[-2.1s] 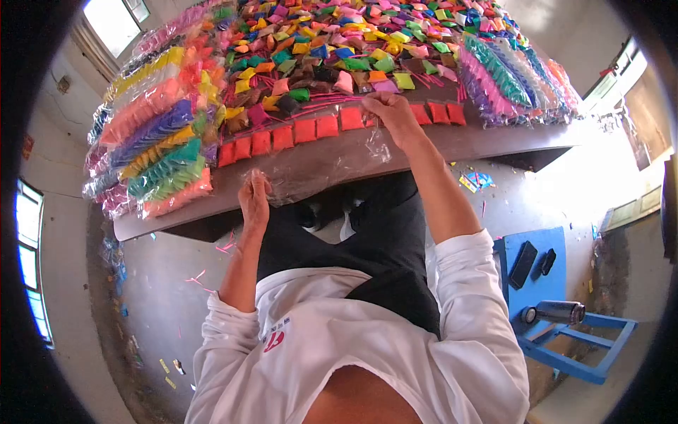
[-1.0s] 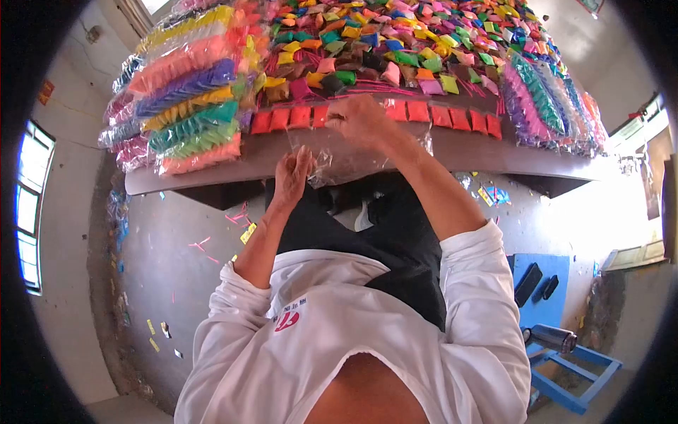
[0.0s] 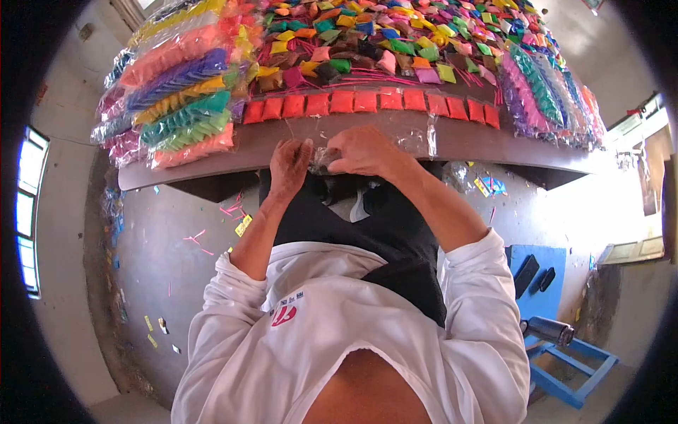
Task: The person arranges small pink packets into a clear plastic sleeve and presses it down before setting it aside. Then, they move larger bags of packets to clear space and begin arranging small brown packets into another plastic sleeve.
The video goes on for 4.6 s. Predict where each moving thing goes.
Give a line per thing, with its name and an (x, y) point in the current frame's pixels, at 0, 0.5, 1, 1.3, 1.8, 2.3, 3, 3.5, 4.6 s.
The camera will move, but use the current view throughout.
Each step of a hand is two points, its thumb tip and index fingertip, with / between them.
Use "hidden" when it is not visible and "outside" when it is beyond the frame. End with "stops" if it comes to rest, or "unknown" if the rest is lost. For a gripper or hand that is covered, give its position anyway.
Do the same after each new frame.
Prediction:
clear plastic sleeve: (387, 140) (370, 157) (373, 145) (375, 142) (374, 139) (370, 138) (366, 140) (369, 140) (347, 142)
small pink packet: (492, 116) (492, 116) (492, 115) (492, 114) (489, 108) (472, 105) (475, 123) (472, 129) (385, 104)
small pink packet: (476, 111) (476, 111) (476, 111) (476, 111) (476, 111) (469, 110) (471, 128) (467, 132) (378, 115)
left hand: (309, 145)/(303, 156) (305, 144)/(303, 150) (300, 144)/(297, 141) (305, 142)/(305, 147) (308, 140)/(307, 150) (304, 143)/(304, 153) stops
right hand: (334, 167)/(337, 152) (394, 182)/(402, 168) (504, 104)/(501, 108) (489, 108)/(500, 114) (491, 102)/(494, 115) (467, 99)/(479, 107) (476, 119)/(492, 116) (469, 134)/(483, 123) (379, 106)/(389, 92)

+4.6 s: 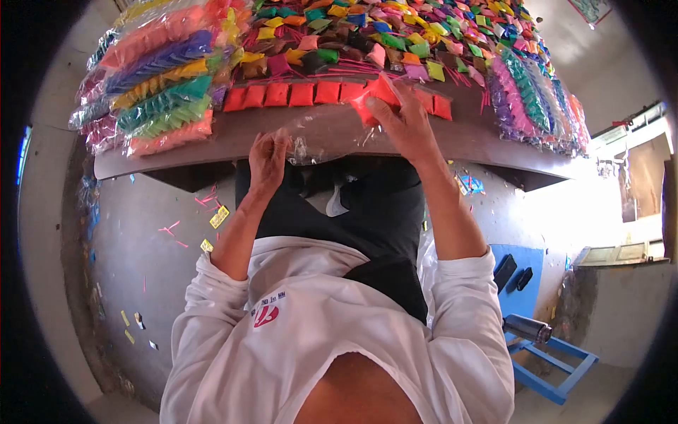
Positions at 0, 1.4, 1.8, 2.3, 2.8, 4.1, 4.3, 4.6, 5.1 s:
clear plastic sleeve: (332, 135) (322, 117) (315, 125) (343, 131) (350, 133) (349, 131) (351, 134) (352, 132) (352, 126)
small pink packet: (377, 98) (308, 105) (325, 97) (324, 123) (312, 133) (309, 125) (305, 129) (306, 122) (310, 117)
small pink packet: (368, 108) (287, 118) (296, 108) (302, 132) (298, 145) (300, 137) (298, 146) stops
left hand: (285, 132)/(285, 148) (279, 131)/(281, 147) (279, 133)/(281, 150) (279, 133)/(283, 148) (272, 114)/(282, 136) (284, 119)/(283, 127) (283, 121)/(285, 127) (286, 121)/(285, 122) (285, 117)/(279, 120)
right hand: (371, 99)/(381, 85) (303, 107)/(315, 89) (324, 102)/(335, 86) (318, 124)/(325, 110) (311, 132)/(318, 124) (312, 128)/(311, 107) (302, 136)/(307, 121) (309, 135)/(311, 121) (316, 125)/(319, 114)

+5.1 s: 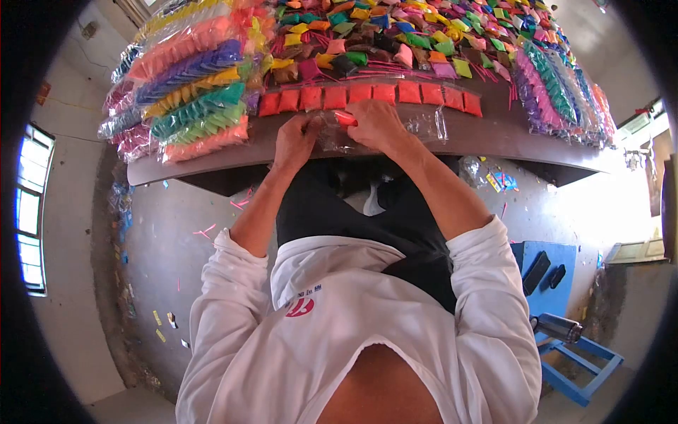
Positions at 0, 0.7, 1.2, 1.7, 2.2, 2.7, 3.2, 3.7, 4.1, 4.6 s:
small pink packet: (345, 119) (334, 117) (330, 120) (324, 132) (322, 139) (322, 141) (319, 142) (320, 141) stops
small pink packet: (343, 143) (343, 140) (337, 139) (334, 142) (335, 147) (333, 149) (332, 150) (332, 152) (331, 152) (334, 141)
left hand: (321, 120)/(315, 123) (313, 121)/(310, 129) (307, 115)/(309, 126) (308, 117)/(307, 131) (306, 116)/(308, 130) (306, 115)/(310, 129) (310, 118)/(312, 136) (311, 121)/(313, 131) (314, 124)/(312, 134) (317, 127)/(314, 135)
right hand: (352, 126)/(354, 115) (325, 126)/(341, 118) (322, 125)/(341, 122) (318, 114)/(332, 124) (317, 122)/(317, 112) (315, 115)/(317, 108) (310, 103)/(320, 114) (314, 101)/(317, 109) (315, 101)/(317, 104) (311, 88)/(319, 107)

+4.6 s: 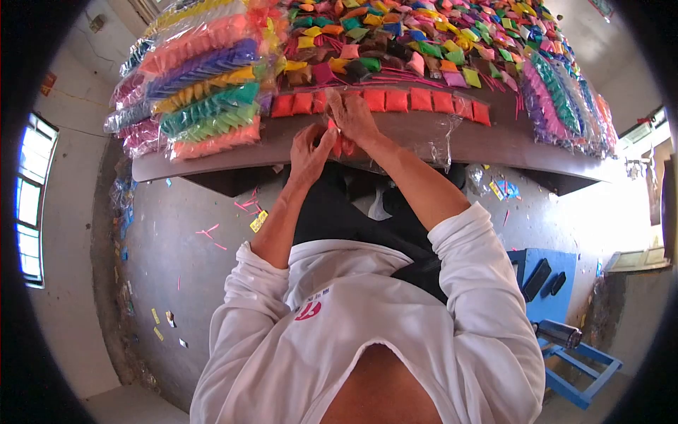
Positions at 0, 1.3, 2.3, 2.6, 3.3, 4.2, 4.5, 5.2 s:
small pink packet: (481, 113) (481, 113) (480, 112) (487, 111) (469, 104) (380, 116) (370, 133) (365, 136)
small pink packet: (463, 107) (463, 107) (463, 107) (463, 107) (462, 110) (377, 122) (361, 134) (354, 137)
left hand: (333, 130)/(328, 139) (350, 142)/(335, 136) (344, 139)/(336, 139) stops
right hand: (327, 91)/(334, 111) (325, 92)/(328, 109) (477, 111)/(490, 105) (481, 108)/(487, 106) (461, 112)/(464, 101) (368, 128)/(384, 106) (358, 151)/(364, 118) (356, 160)/(354, 132)

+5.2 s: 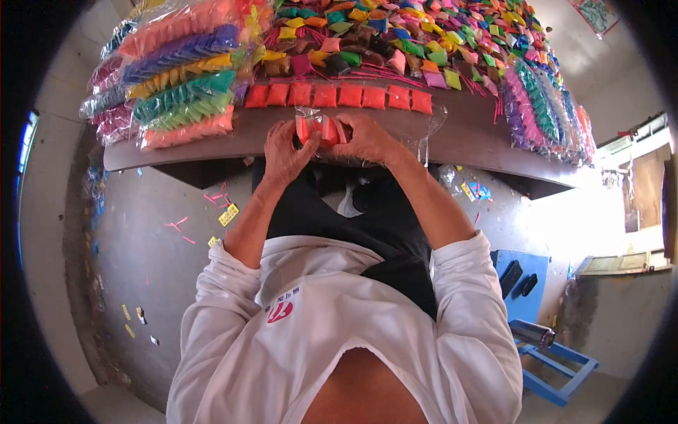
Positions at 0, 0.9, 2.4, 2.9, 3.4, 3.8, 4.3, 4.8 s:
clear plastic sleeve: (367, 138) (365, 139) (369, 142) (364, 143) (364, 146) (364, 129) (381, 122) (386, 127)
small pink packet: (303, 129) (300, 131) (298, 131) (300, 132) (299, 131) (297, 127) (320, 123) (322, 124)
small pink packet: (316, 129) (313, 132) (312, 134) (314, 133) (313, 133) (311, 129) (333, 124) (335, 125)
small pink packet: (340, 131) (335, 135) (336, 143) (338, 142) (338, 143) (337, 137) (355, 128) (355, 133)
small pink packet: (328, 131) (325, 134) (326, 138) (327, 137) (327, 139) (325, 133) (345, 126) (347, 129)
small pink packet: (422, 102) (422, 102) (417, 98) (407, 98) (431, 104) (370, 121) (380, 127) (385, 137)
small pink packet: (398, 98) (398, 98) (398, 98) (404, 108) (419, 114) (364, 132) (368, 130) (373, 136)
left hand: (318, 136)/(307, 128) (316, 132)/(306, 128) (314, 135)/(307, 132) (316, 136)/(308, 130) (317, 135)/(307, 129) (313, 130)/(304, 130) (337, 123)/(328, 132) (338, 126)/(329, 129)
right hand: (330, 156)/(329, 126) (331, 160)/(324, 125) (416, 95)/(419, 89) (405, 96)/(412, 85) (418, 105)/(431, 96) (359, 125)/(370, 114) (375, 113)/(384, 100) (379, 129)/(386, 128)

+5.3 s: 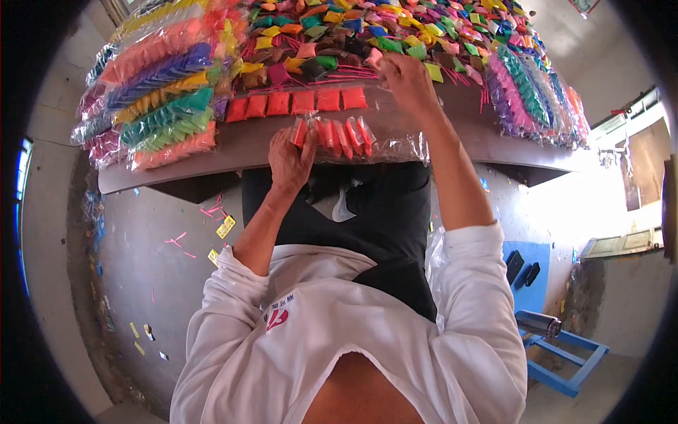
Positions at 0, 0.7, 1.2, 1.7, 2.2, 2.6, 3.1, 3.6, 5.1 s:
small pink packet: (354, 99) (351, 81) (329, 95) (401, 83) (384, 133) (383, 143) (384, 144) (383, 144) hidden
small pink packet: (328, 100) (328, 100) (329, 105) (393, 92) (379, 145) (374, 147) (374, 147) (371, 143) hidden
small pink packet: (303, 102) (303, 102) (303, 102) (303, 102) (303, 102) (303, 102) (303, 102) (303, 102) (278, 103)
right hand: (381, 63)/(379, 67) (352, 85)/(360, 74) (327, 102)/(328, 80) (398, 88)/(410, 73) (375, 132)/(387, 124) (368, 133)/(384, 134) (369, 142)/(381, 133) (351, 60)/(354, 60) (280, 109)/(288, 94)

